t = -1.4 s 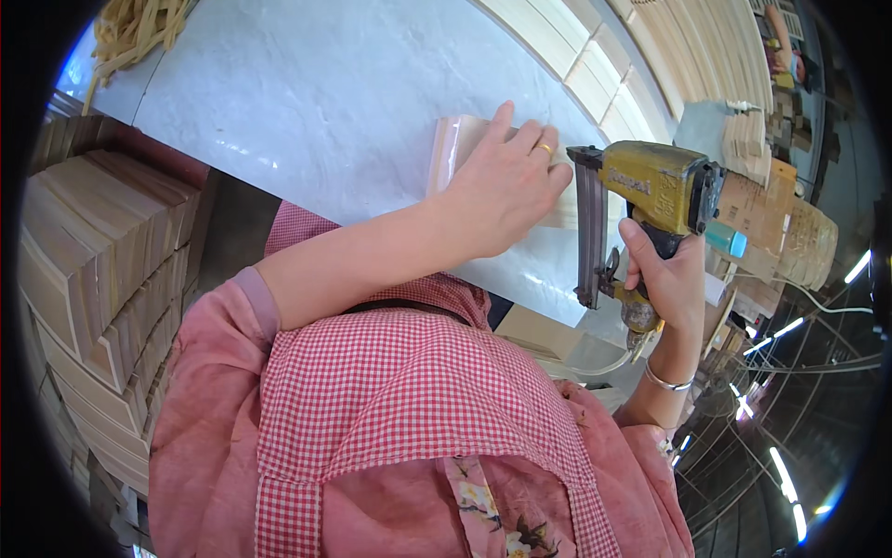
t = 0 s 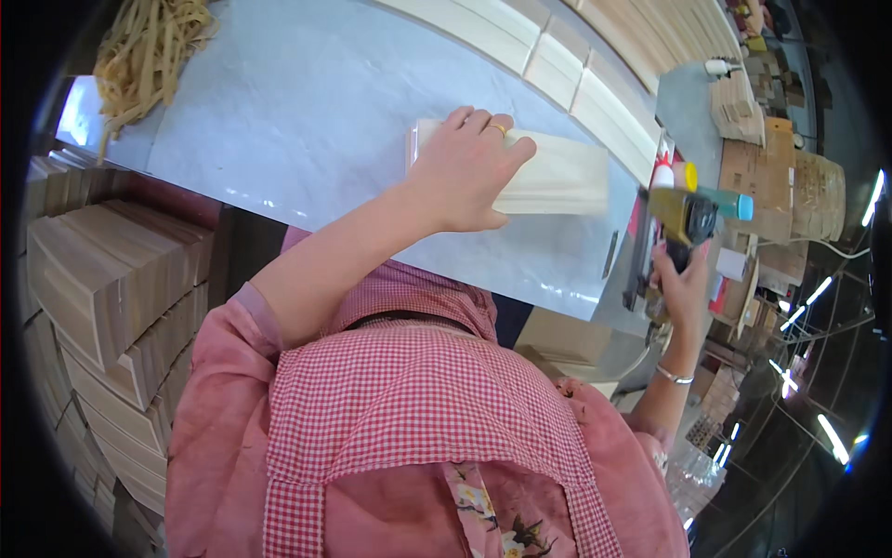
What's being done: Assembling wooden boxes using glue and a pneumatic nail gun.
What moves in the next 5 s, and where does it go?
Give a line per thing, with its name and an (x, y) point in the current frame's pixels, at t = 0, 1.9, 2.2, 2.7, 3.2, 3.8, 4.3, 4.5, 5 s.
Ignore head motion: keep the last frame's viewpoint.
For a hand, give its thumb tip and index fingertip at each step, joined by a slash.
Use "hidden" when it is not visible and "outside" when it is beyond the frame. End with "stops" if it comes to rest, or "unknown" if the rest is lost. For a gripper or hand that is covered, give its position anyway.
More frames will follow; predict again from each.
yellow pneumatic nail gun: (672, 234) (649, 300) (649, 300) (649, 300) (649, 300) hidden hidden hidden hidden
long wooden box with base: (510, 170) (195, 210) (65, 328) (82, 344) (79, 338) (77, 366) stops
thin wood sliver: hidden hidden hidden hidden hidden hidden (133, 326) (127, 342) (119, 339)
left hand: (501, 203)/(515, 151) (205, 227)/(205, 189) (106, 371)/(79, 331) (97, 382)/(75, 365) (82, 363)/(68, 356) (98, 323)/(88, 288) (104, 323)/(98, 299) (106, 321)/(101, 305) (104, 321)/(100, 310)
right hand: (659, 249)/(667, 245) (378, 263)/(303, 269) (413, 287)/(387, 280) (382, 281)/(361, 272) (351, 286)/(330, 276) (147, 308)/(118, 312) (142, 315)/(131, 317) (132, 335)/(127, 338) (129, 334)/(120, 340)

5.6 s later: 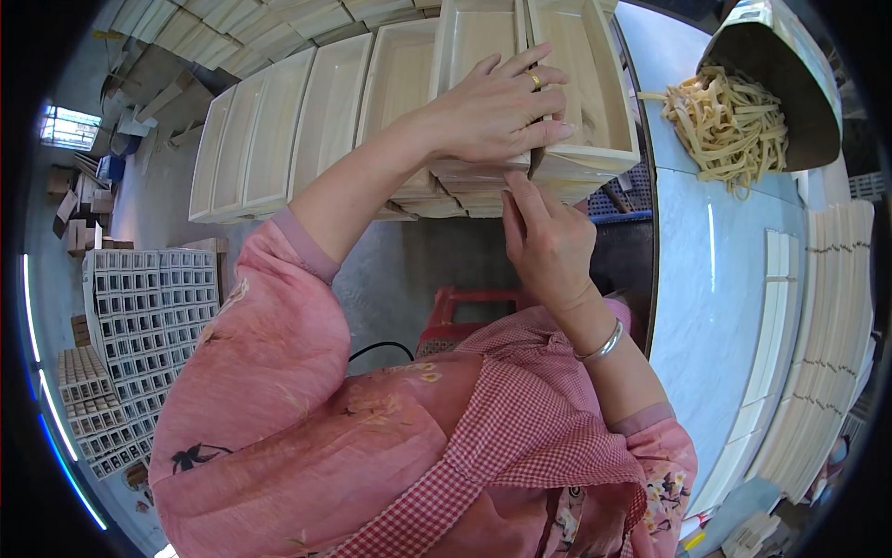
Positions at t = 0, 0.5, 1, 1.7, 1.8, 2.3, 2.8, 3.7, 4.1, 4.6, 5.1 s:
grooved wooden strip that folds into a box frame: (767, 352) (767, 352) (767, 352) (767, 352) (767, 352) (767, 352) (767, 352) (767, 352) (739, 366) (748, 375) (741, 371)
thin wood sliver: (516, 173) (486, 180) (479, 194) hidden hidden hidden hidden hidden hidden hidden hidden
right hand: (519, 198)/(514, 172) (508, 196)/(517, 194) (509, 214)/(514, 208) (515, 203)/(518, 182) (525, 200)/(532, 173) (529, 232)/(533, 211) (514, 267)/(519, 248) (715, 460)/(731, 455) (690, 484)/(701, 480) (709, 501)/(713, 502) (701, 456)/(713, 445)

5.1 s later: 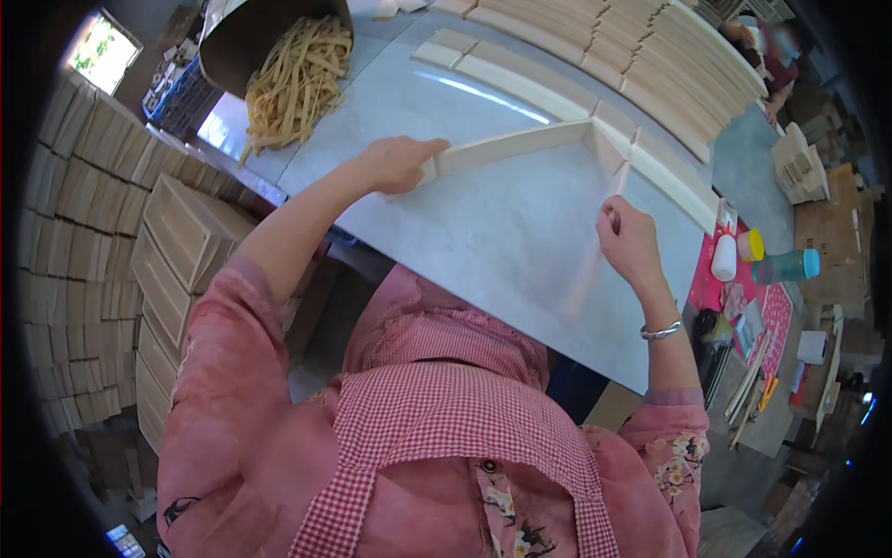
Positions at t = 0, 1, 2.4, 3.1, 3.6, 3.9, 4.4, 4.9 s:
grooved wooden strip that folds into a box frame: (544, 139) (512, 211) (537, 201) (506, 201) (503, 203) (511, 207) (508, 212) (510, 217)
left hand: (412, 166)/(432, 148) (438, 167)/(451, 152) (402, 119)/(443, 97) (406, 240)/(412, 158) (410, 241)/(423, 157) (423, 235)/(432, 149) (405, 239)/(443, 177) (412, 231)/(445, 185)
right hand: (607, 225)/(603, 204) (518, 248)/(530, 242) (371, 164)/(380, 113) (575, 255)/(616, 200) (583, 250)/(604, 184) (592, 270)/(603, 199) (590, 274)/(608, 203) (595, 287)/(608, 214)

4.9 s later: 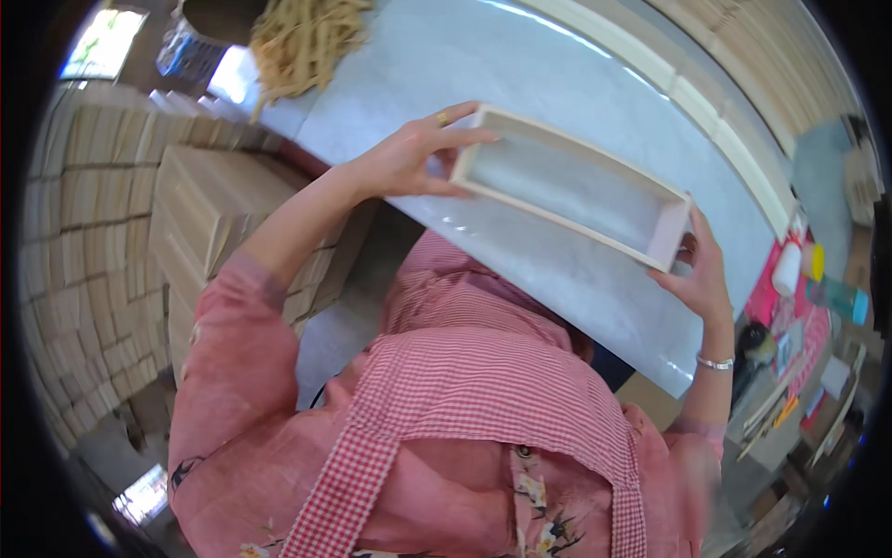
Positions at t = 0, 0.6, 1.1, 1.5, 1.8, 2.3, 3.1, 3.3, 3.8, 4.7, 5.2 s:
grooved wooden strip that folds into a box frame: (571, 184) (586, 203) (621, 203) (615, 200) (617, 193) (641, 216) (641, 216) (641, 216) (623, 211) (626, 202) (629, 216)
tan rubber band: hidden hidden hidden hidden (420, 61) (625, 301) (625, 150) (610, 193) (603, 209) (598, 224) (626, 192)
left hand: (454, 192)/(495, 141) (472, 202)/(516, 122) (480, 168)/(502, 102) (358, 74)/(349, 64) (408, 52)/(412, 49) (626, 277)/(624, 276) (485, 144)/(462, 115) (474, 190)/(473, 144) (495, 195)/(496, 165) (492, 159)/(520, 138) (499, 132)/(501, 142)
right hand: (655, 277)/(684, 196) (659, 291)/(695, 218) (677, 290)/(717, 225) (678, 291)/(716, 225) (691, 290)/(728, 236) (610, 306)/(627, 282) (698, 290)/(735, 287) (678, 304)/(714, 282) (674, 292)/(706, 294) (690, 266)/(690, 259) (720, 260)/(714, 275)

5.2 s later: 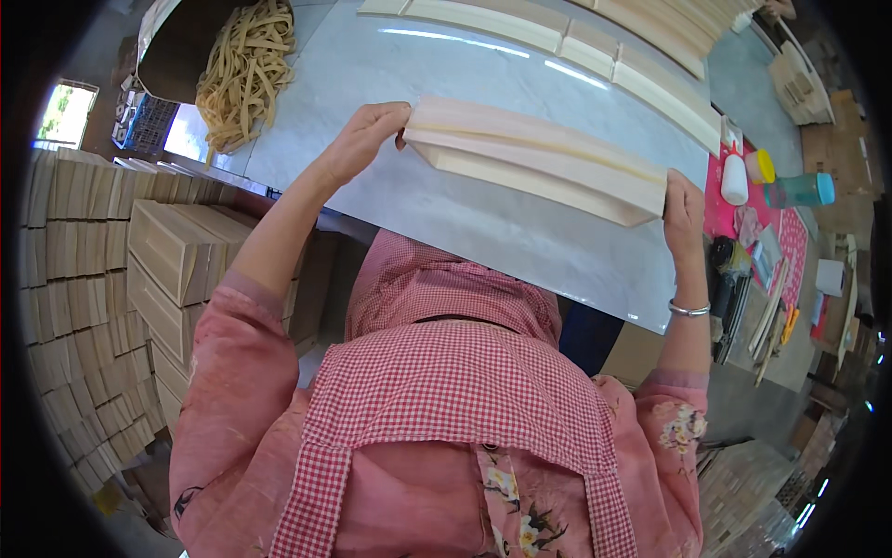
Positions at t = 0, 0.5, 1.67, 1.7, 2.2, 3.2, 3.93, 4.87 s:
white glue bottle with red nozzle: (734, 177) (734, 177) (734, 177) (734, 177) (734, 177) (736, 174) (770, 201) (532, 144)
left hand: (409, 125)/(415, 134) (422, 100)/(435, 123) (423, 188)/(430, 107) (423, 188)/(430, 106) (418, 152)/(415, 102) (382, 174)/(381, 156) (433, 189)/(423, 191) (519, 229)/(525, 198)
right hand: (653, 183)/(652, 200) (642, 156)/(627, 185) (614, 234)/(628, 155) (614, 234)/(628, 153) (618, 230)/(633, 171) (728, 178)/(747, 177) (777, 211)/(791, 220) (558, 143)/(575, 105)

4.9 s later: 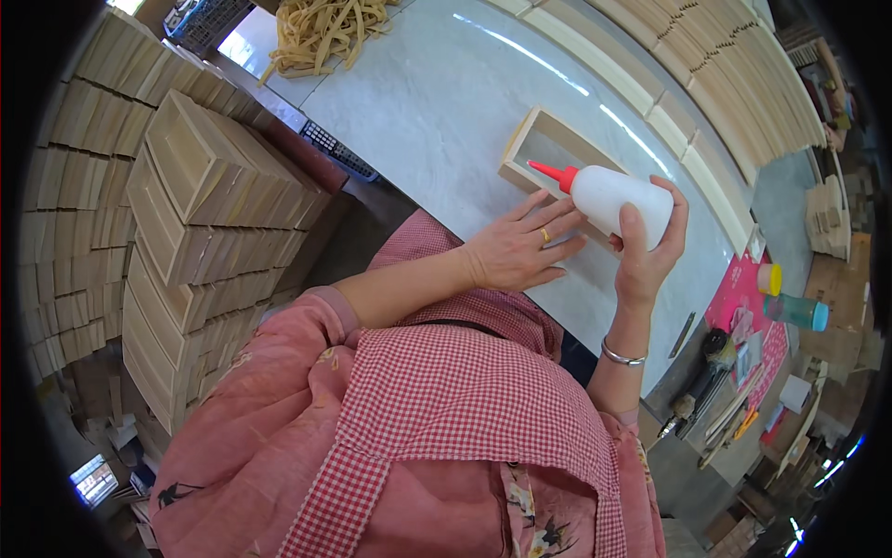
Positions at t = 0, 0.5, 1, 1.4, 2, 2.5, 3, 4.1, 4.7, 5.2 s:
white glue bottle with red nozzle: (613, 199) (595, 179) (605, 164) (622, 186) (624, 186) (643, 187) (605, 164) (622, 144) (689, 226) (717, 274)
right hand: (636, 209)/(658, 180) (606, 190)/(635, 157) (607, 181)/(642, 148) (636, 201)/(660, 182) (646, 203)/(661, 184) (655, 202)/(671, 181) (605, 178)/(637, 152) (617, 153)/(652, 138) (686, 228)/(713, 222) (715, 273)/(738, 272)

